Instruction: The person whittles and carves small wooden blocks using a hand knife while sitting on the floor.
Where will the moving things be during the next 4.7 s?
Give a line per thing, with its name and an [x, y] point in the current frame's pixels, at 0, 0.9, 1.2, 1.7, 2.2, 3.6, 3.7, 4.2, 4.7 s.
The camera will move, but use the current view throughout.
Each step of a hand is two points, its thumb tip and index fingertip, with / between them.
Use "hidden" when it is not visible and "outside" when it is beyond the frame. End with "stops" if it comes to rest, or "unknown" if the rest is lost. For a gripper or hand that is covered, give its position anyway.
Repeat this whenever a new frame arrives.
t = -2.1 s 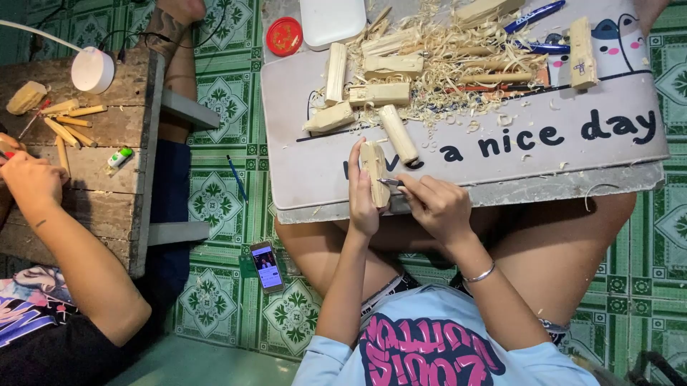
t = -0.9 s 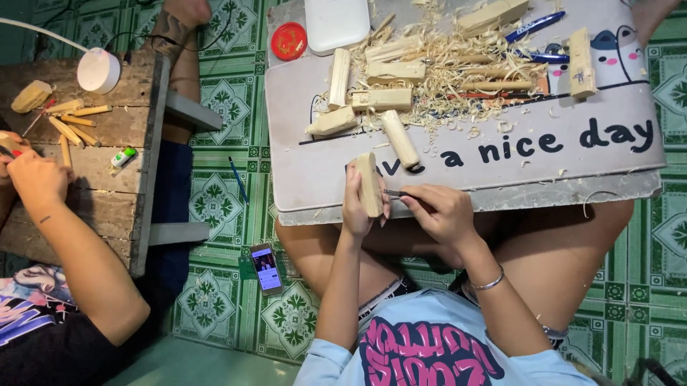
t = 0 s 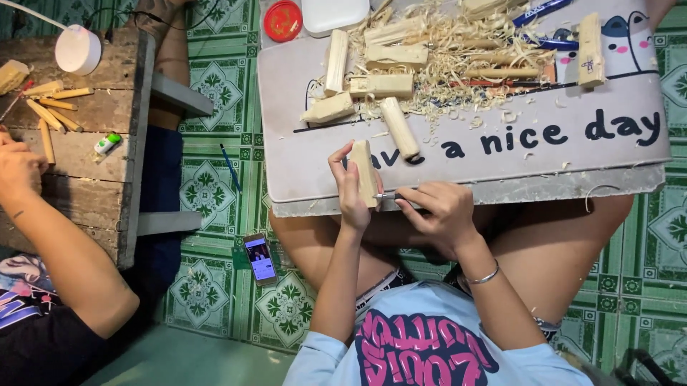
small carving knife: [395, 196] [390, 192] [390, 187] [391, 178] [395, 161] [395, 193] [394, 192] stops
right hand: [399, 199]/[399, 190] [397, 194]/[392, 185] [394, 189]/[393, 180] [394, 182]/[393, 173] [397, 165]/[398, 157] [395, 195]/[398, 188] [395, 194]/[398, 189] [395, 193]/[393, 187] [395, 192]/[391, 184]

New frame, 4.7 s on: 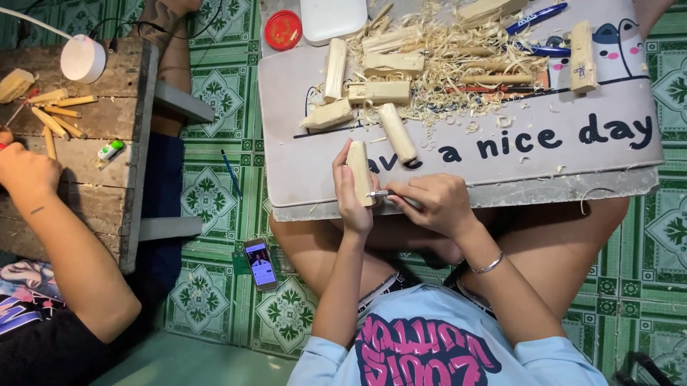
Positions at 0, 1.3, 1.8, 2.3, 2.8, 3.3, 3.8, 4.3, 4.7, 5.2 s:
pale wooden block: [361, 174] [376, 174] [373, 181] [362, 174] [363, 172] [370, 175] [368, 171] [368, 172] [378, 182] [370, 176]
small carving knife: [388, 193] [399, 168] [401, 170] [393, 192] [390, 193] [396, 182] [392, 187] [394, 196] [402, 168] [396, 194]
left hand: [341, 166]/[348, 136] [359, 167]/[370, 141] [355, 171]/[363, 143] [345, 167]/[349, 138] [344, 167]/[349, 135] [353, 167]/[361, 134] [351, 167]/[358, 136] [347, 166]/[356, 136] [364, 179]/[373, 145] [350, 172]/[358, 142]
right hand: [393, 194]/[389, 186] [399, 171]/[401, 164] [397, 174]/[399, 167] [393, 195]/[395, 190] [389, 195]/[392, 190] [394, 183]/[396, 180] [389, 189]/[397, 185] [391, 197]/[397, 197] [400, 172]/[404, 169] [392, 196]/[399, 192]

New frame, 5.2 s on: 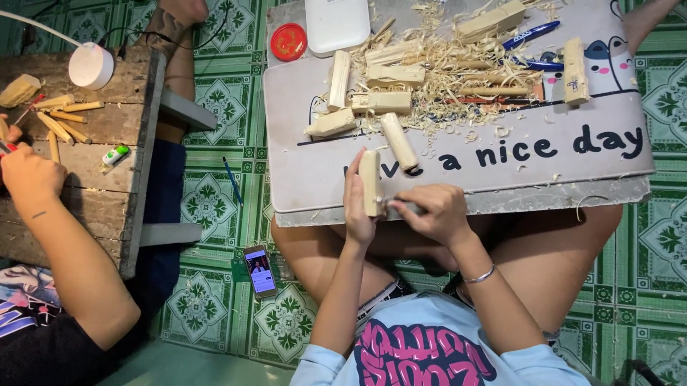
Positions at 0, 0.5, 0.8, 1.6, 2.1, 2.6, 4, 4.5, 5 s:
pale wooden block: [370, 182] [371, 185] [376, 188] [368, 182] [376, 186] [372, 181] [362, 170] [378, 184] [370, 180]
small carving knife: [395, 200] [395, 205] [398, 191] [392, 204] [400, 178] [393, 194] [386, 197] [403, 167] [393, 191]
left hand: [351, 178]/[359, 149] [353, 179]/[360, 150] [357, 181]/[364, 152] [348, 174]/[358, 147] [359, 179]/[370, 152] [353, 172]/[365, 142] [344, 170]/[346, 140] [363, 181]/[370, 151] [355, 176]/[362, 147]
right hand: [392, 202]/[398, 198] [393, 207]/[398, 206] [398, 192]/[402, 191] [390, 206]/[395, 202] [396, 182]/[401, 179] [388, 195]/[392, 189] [389, 197]/[387, 190] [401, 175]/[398, 164] [390, 192]/[391, 186]

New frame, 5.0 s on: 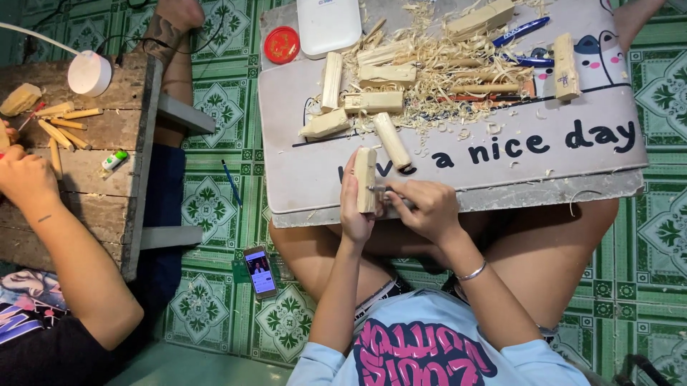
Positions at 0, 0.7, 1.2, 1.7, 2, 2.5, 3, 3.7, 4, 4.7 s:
pale wooden block: [366, 180] [364, 181] [363, 181] [365, 180] [376, 190] [380, 192] [376, 169] [362, 170] stops
small carving knife: [390, 191] [385, 199] [385, 197] [387, 191] [396, 172] [415, 149] [414, 156] [386, 191] [384, 196] [384, 183]
left hand: [351, 177]/[358, 148] [350, 182]/[354, 150] [351, 183]/[352, 151] [352, 182]/[355, 151] [359, 189]/[363, 156] [364, 187]/[372, 156] [374, 172]/[367, 151] [340, 164]/[348, 135] [337, 163]/[349, 136] [345, 170]/[351, 143]
right hand: [386, 192]/[388, 186] [388, 202]/[387, 193] [389, 199]/[388, 191] [388, 192]/[388, 186] [396, 177]/[394, 168] [417, 154]/[412, 151] [419, 164]/[416, 152] [389, 192]/[386, 183] [389, 198]/[382, 189] [387, 184]/[381, 175]

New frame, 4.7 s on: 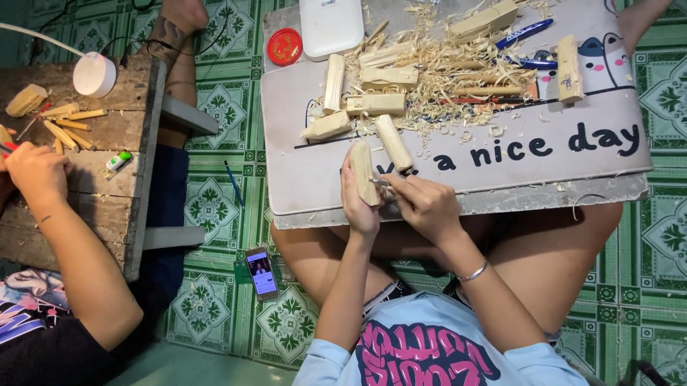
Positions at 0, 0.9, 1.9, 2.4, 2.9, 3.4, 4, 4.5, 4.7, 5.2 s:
pale wooden block: [364, 174] [371, 173] [377, 178] [383, 181] [371, 173] [370, 172] [372, 172] [371, 173] [367, 172] [365, 172]
small carving knife: [386, 184] [393, 161] [398, 174] [405, 168] [395, 196] [394, 197] [394, 195] [395, 190] [394, 195] [392, 196]
left hand: [348, 172]/[354, 145] [352, 167]/[365, 142] [367, 176]/[372, 142] [374, 179]/[383, 149] [354, 167]/[368, 141] [354, 169]/[367, 141] [355, 168]/[367, 141] [354, 170]/[366, 142] [350, 168]/[361, 141] [348, 169]/[358, 141]
right hand: [390, 186]/[384, 177] [392, 166]/[389, 154] [400, 178]/[396, 164] [407, 171]/[406, 163] [396, 198]/[391, 188] [395, 197]/[388, 188] [399, 197]/[393, 188] [397, 190]/[394, 183] [396, 196]/[394, 191] [396, 196]/[391, 189]

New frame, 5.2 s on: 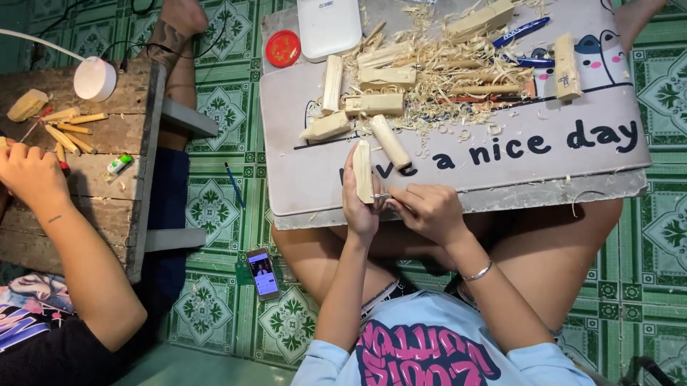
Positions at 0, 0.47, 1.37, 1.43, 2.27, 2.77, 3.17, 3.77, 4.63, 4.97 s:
small carving knife: [390, 196] [390, 187] [391, 167] [393, 167] [402, 170] [394, 190] [394, 191] [392, 182] [419, 148] [402, 167]
rounded wooden block with a dark end: [390, 143] [390, 143] [390, 143] [390, 143] [390, 143] [390, 143] [390, 143] [390, 143] [393, 137] [412, 119]
left hand: [346, 170]/[355, 142] [347, 171]/[356, 142] [354, 172]/[366, 145] [355, 173]/[368, 145] [363, 171]/[369, 151] [354, 165]/[357, 133] [352, 164]/[362, 136] [352, 166]/[362, 139] [356, 172]/[364, 142] [356, 171]/[362, 140]
right hand: [393, 196]/[388, 190] [392, 189]/[390, 184] [391, 170]/[393, 162] [392, 169]/[394, 161] [402, 174]/[401, 165] [396, 191]/[391, 181] [397, 192]/[391, 186] [394, 183]/[388, 172] [404, 158]/[421, 139] [406, 174]/[402, 163]

